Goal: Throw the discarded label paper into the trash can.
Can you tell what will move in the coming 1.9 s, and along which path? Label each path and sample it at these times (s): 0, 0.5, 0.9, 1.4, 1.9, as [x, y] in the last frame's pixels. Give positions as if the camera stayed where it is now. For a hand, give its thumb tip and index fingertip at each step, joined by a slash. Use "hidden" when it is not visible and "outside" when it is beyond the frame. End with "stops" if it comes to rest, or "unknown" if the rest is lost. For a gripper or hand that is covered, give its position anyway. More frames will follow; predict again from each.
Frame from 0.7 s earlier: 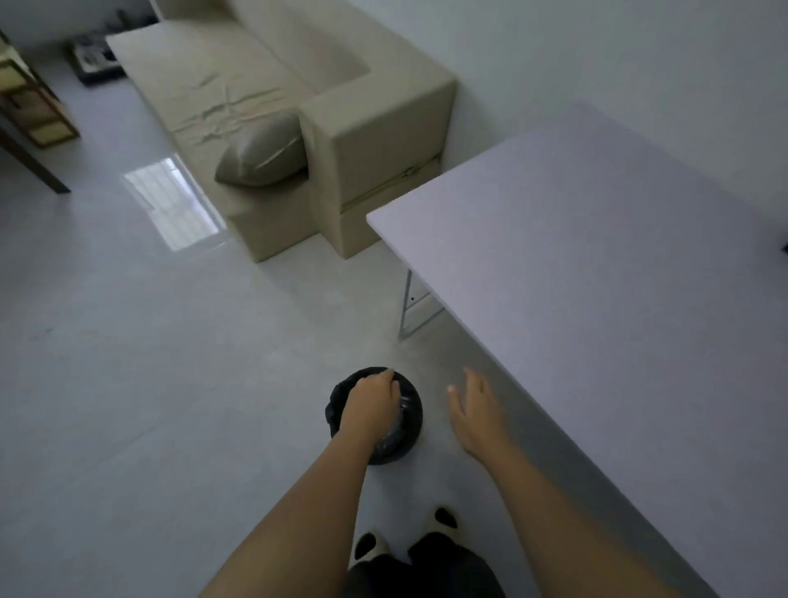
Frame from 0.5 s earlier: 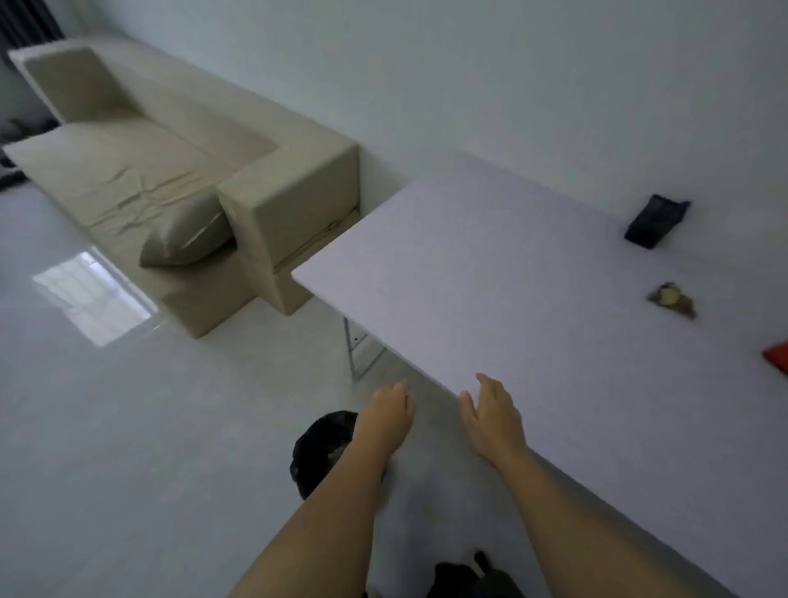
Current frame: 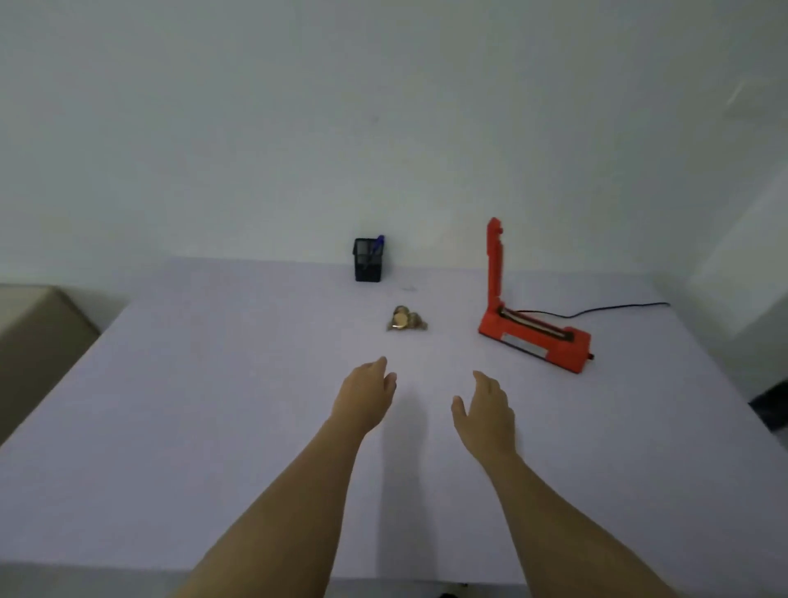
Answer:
red heat sealer: [532, 335] [518, 338] [526, 344] [516, 306] [518, 291]
left hand: [395, 364]/[387, 366] [474, 292]/[460, 284] [502, 304]/[501, 286] [495, 291]/[491, 272] [500, 279]/[490, 266]
right hand: [465, 391]/[485, 368] [550, 342]/[577, 317] [566, 351]/[586, 325] [557, 301]/[573, 280] [559, 283]/[573, 271]

